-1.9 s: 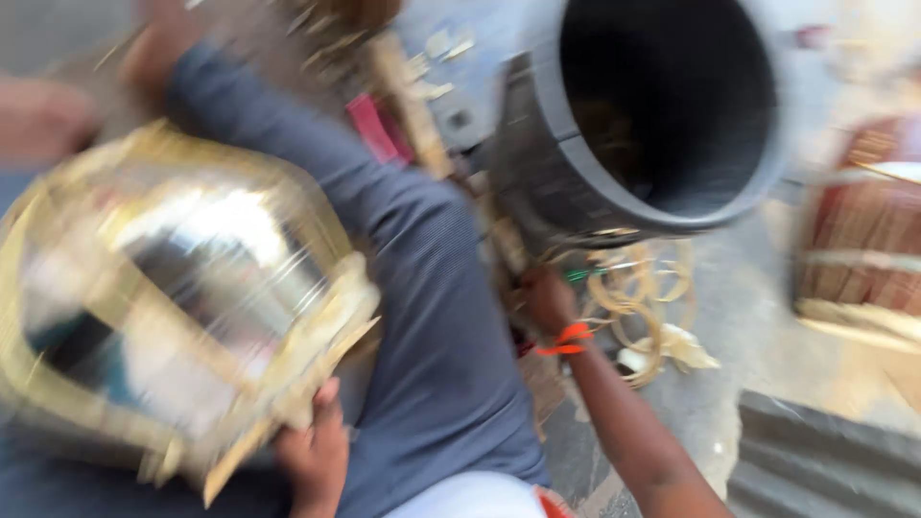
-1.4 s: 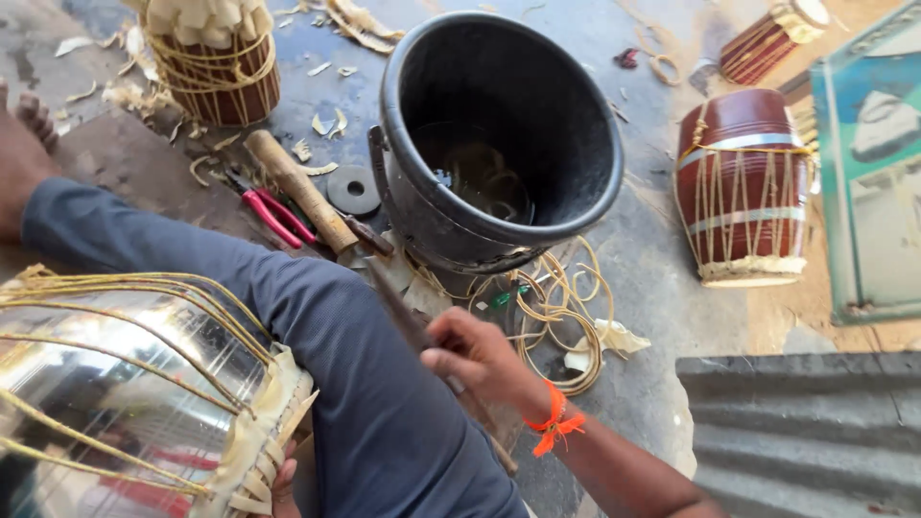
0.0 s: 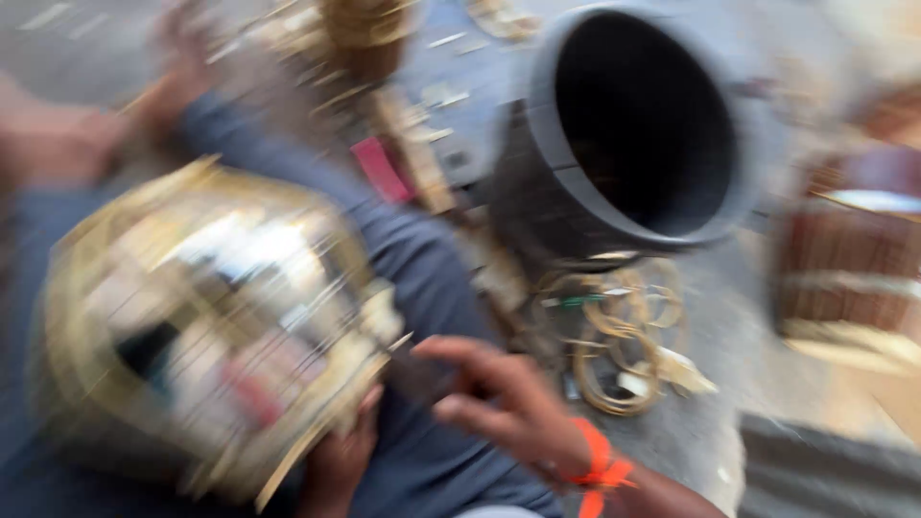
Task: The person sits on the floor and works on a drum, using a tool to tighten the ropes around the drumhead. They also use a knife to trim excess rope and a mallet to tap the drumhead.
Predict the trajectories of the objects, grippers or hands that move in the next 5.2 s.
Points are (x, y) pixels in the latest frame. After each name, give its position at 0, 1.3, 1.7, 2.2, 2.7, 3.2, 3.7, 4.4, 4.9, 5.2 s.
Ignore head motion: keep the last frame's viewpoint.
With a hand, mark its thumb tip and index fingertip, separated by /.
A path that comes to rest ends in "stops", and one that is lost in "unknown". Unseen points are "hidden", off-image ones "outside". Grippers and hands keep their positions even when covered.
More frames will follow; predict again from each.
shiny steel drum with rope lacing: (216, 328) (248, 317) (241, 310) (247, 320) (245, 315) (251, 316) (282, 298) (230, 263) (206, 314) (214, 311)
long dark flat knife: (429, 381) (439, 412) (440, 418) (452, 408) (451, 427) (447, 441) (409, 371) (358, 371) (428, 401) (411, 426)
left hand: (376, 395)/(369, 379) (397, 375)/(388, 354) (397, 373)/(384, 353) (394, 378)/(385, 359) (396, 375)/(386, 353) (395, 373)/(379, 346) (212, 221)/(202, 212) (286, 75)/(264, 58) (366, 370)/(346, 341) (375, 375)/(356, 345)
right hand: (446, 412)/(427, 352) (443, 421)/(415, 369) (430, 414)/(411, 362) (444, 418)/(424, 365) (446, 437)/(419, 376) (441, 441)/(418, 393) (419, 395)/(404, 339) (369, 391)/(347, 337) (412, 413)/(396, 350) (400, 444)/(373, 385)

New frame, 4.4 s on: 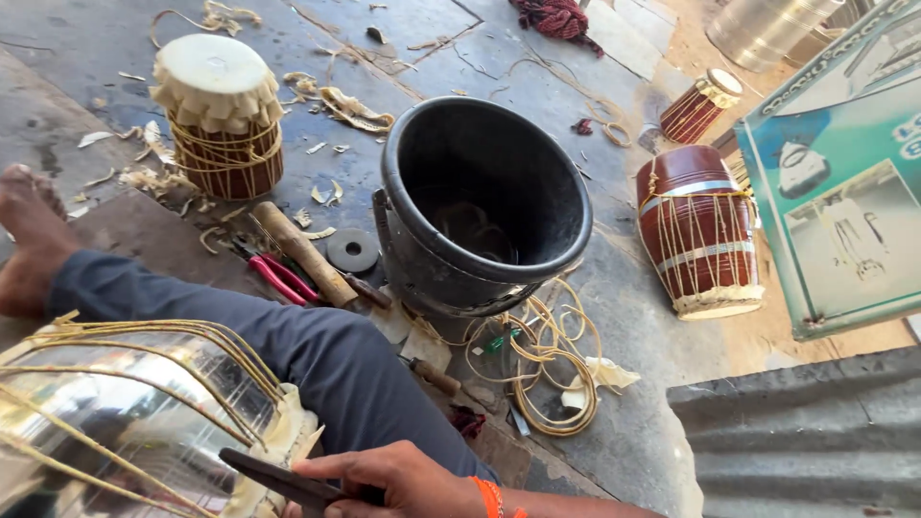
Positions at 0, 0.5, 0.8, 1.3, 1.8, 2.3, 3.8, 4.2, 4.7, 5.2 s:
shiny steel drum with rope lacing: (144, 432) (162, 465) (169, 455) (173, 444) (178, 441) (173, 435) (142, 475) (101, 508) (124, 488) (136, 492)
long dark flat knife: (319, 494) outside outside outside outside outside (351, 472) (541, 396) (539, 417) (539, 417)
left hand: (176, 229)/(148, 218) (325, 492)/(297, 468) (335, 494)/(308, 470) (337, 484)/(314, 462) (335, 482)/(310, 458) (333, 479)/(308, 459) outside outside outside outside
right hand: (335, 509)/(299, 463) (383, 515)/(352, 458) outside/(337, 502) outside outside/(310, 512) outside (365, 459)/(348, 455) (529, 400)/(525, 392) (498, 465)/(486, 454) (505, 474)/(497, 449)

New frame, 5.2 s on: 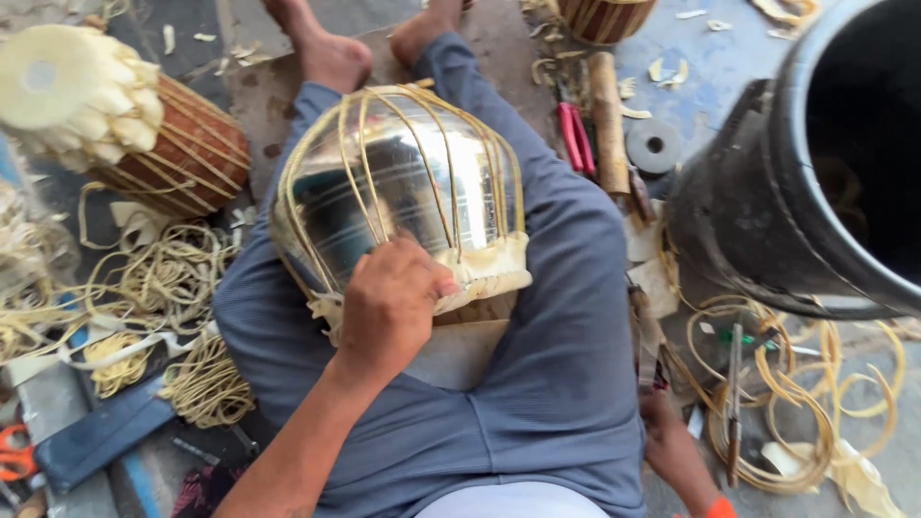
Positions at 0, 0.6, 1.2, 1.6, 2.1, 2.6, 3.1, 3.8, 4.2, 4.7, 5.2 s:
shiny steel drum with rope lacing: (400, 201) (408, 208) (412, 215) (417, 222) (417, 222) (417, 222) (417, 222) (417, 222) (417, 222) (417, 222) (402, 220)
long awl with wooden handle: hidden (545, 402) (522, 370) (515, 384) (533, 378) (524, 388) (524, 388) (524, 388) (524, 388) (524, 388) (572, 398)
pale rawhide lacing strip: (443, 288) (408, 301) (427, 337) (394, 359) (360, 351) (393, 376) (426, 360) (423, 370) (420, 361) (425, 364) (433, 300)
left hand: (442, 281)/(444, 282) (428, 286)/(412, 287) (463, 331)/(438, 319) (409, 396)/(403, 369) (355, 366)/(336, 332) (529, 392)/(529, 343) (402, 336)/(403, 322) (397, 303)/(393, 300) (389, 330)/(390, 293) (355, 307)/(328, 265) (432, 337)/(416, 342)
right hand: (634, 423)/(642, 400) (552, 451)/(529, 374) (514, 423)/(501, 352) (456, 400)/(440, 356) (461, 352)/(462, 341) (580, 413)/(574, 384) (453, 322)/(446, 316) (438, 303)/(437, 289) (455, 275)/(456, 276) (469, 279)/(466, 278) (576, 445)/(568, 413)

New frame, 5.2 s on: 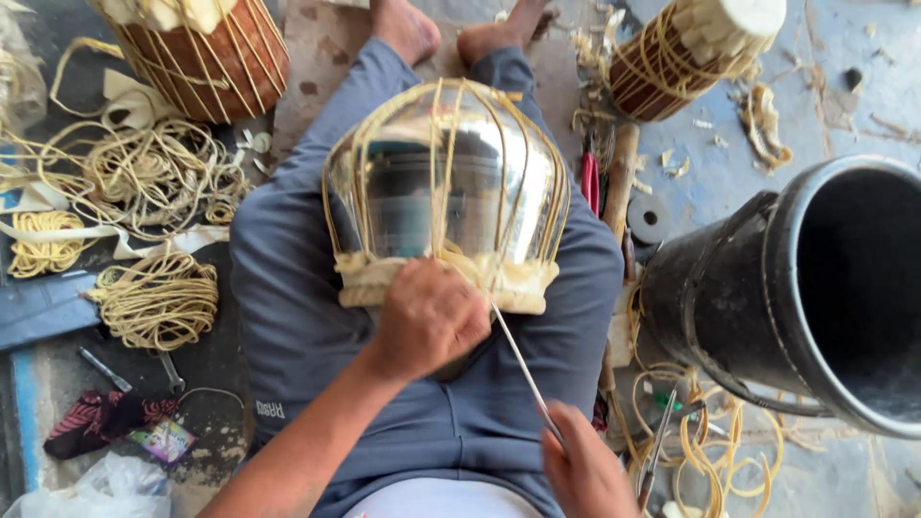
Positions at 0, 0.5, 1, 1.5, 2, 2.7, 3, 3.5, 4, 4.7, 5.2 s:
shiny steel drum with rope lacing: (445, 194) (438, 183) (440, 188) (449, 200) (458, 196) (466, 209) (459, 199) stops
long awl with wooden handle: (540, 403) (540, 383) (540, 356) (581, 243) (538, 415) (509, 386) (509, 380) (512, 399) (512, 399) (486, 389) (485, 386)
pale rawhide lacing strip: (468, 273) (450, 303) (488, 320) (509, 270) (451, 309) (490, 384) (465, 345) (498, 356) (551, 369) (450, 287) (442, 287)
left hand: (480, 301)/(466, 300) (469, 308)/(453, 310) (460, 295)/(447, 294) (486, 288)/(473, 282) (482, 271)/(485, 260) (497, 335)/(507, 315) (445, 322)/(449, 280) (443, 309)/(450, 273) (556, 398)/(567, 356) (465, 275)/(463, 270) (472, 273)/(469, 272)
right hand: (545, 442)/(545, 412) (682, 417)/(673, 409) (510, 339)/(507, 361) (553, 272)/(550, 264) (545, 446)/(534, 382) (509, 405)/(501, 351) (513, 388)/(514, 346) (505, 415)/(521, 407) (572, 394)/(575, 378) (469, 430)/(499, 404) (468, 422)/(489, 389)

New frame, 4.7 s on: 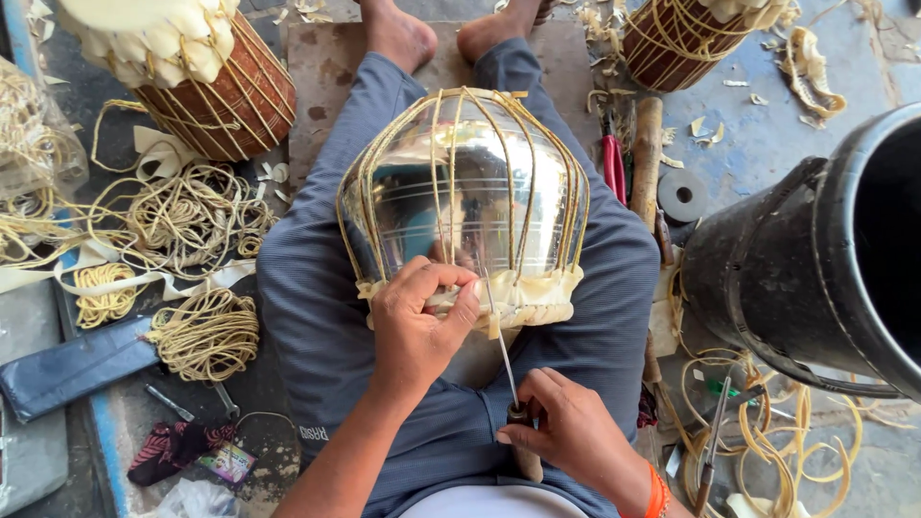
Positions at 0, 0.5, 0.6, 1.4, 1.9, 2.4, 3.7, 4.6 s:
long awl with wooden handle: (514, 394) (511, 393) (504, 392) (504, 392) (504, 392) (504, 392) (620, 411) (600, 386)
pale rawhide lacing strip: (460, 298) (453, 298) (451, 296) (457, 291) (463, 287) (476, 287) (463, 314) (497, 360)
left hand: (475, 284)/(472, 280) (482, 281)/(479, 280) (481, 282)/(478, 281) (486, 289)/(476, 272) (479, 288)/(475, 275) (479, 306)/(473, 262) (470, 289)/(465, 278) (503, 339)/(506, 330)
right hand: (501, 436)/(529, 407) (497, 429)/(516, 394) (521, 353)/(526, 344) (481, 327)/(483, 287) (504, 282)/(497, 265) (512, 274)/(513, 269) (577, 444)/(596, 442) (573, 381)/(557, 359)

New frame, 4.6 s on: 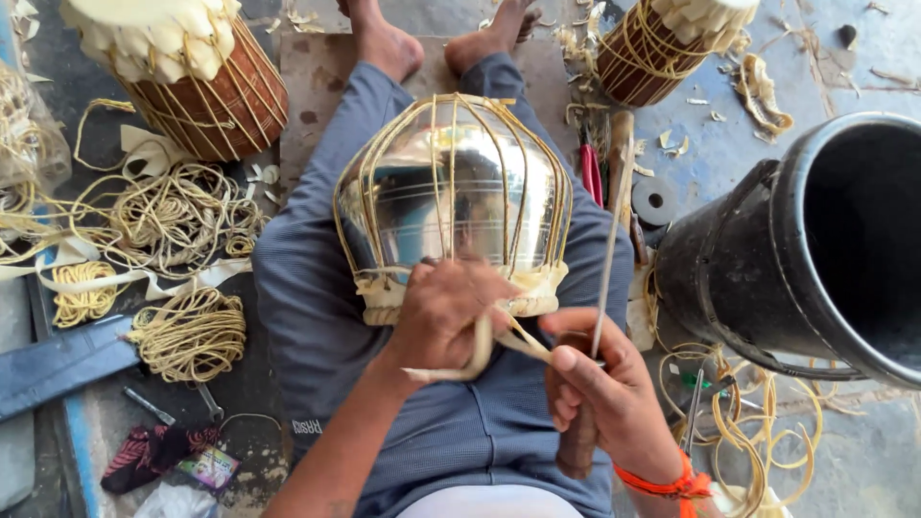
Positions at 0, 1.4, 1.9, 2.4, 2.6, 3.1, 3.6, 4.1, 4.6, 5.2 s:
long awl with wooden handle: (593, 357) (643, 313) (564, 411) (542, 396) (528, 377) (528, 378) stops
pale rawhide lacing strip: (497, 338) (524, 282) (524, 282) (524, 282) (508, 340) (487, 326) (541, 348) (479, 325) (468, 328) (469, 321)
left hand: (502, 318)/(506, 308) (452, 164)/(393, 72) (484, 290)/(483, 280) (496, 306)/(489, 301) (469, 312)/(461, 315) (503, 361)/(479, 352) (557, 352)/(566, 329) (479, 293)/(475, 285) (452, 280)/(445, 275) (460, 288)/(456, 269)
right hand: (567, 355)/(551, 337) (639, 319)/(627, 285) (578, 440)/(557, 375) (552, 422)/(535, 359) (526, 386)/(503, 353) (501, 346)/(487, 331) (553, 363)/(562, 353) (502, 302)/(513, 292) (501, 274)/(508, 267) (482, 275)/(485, 267)

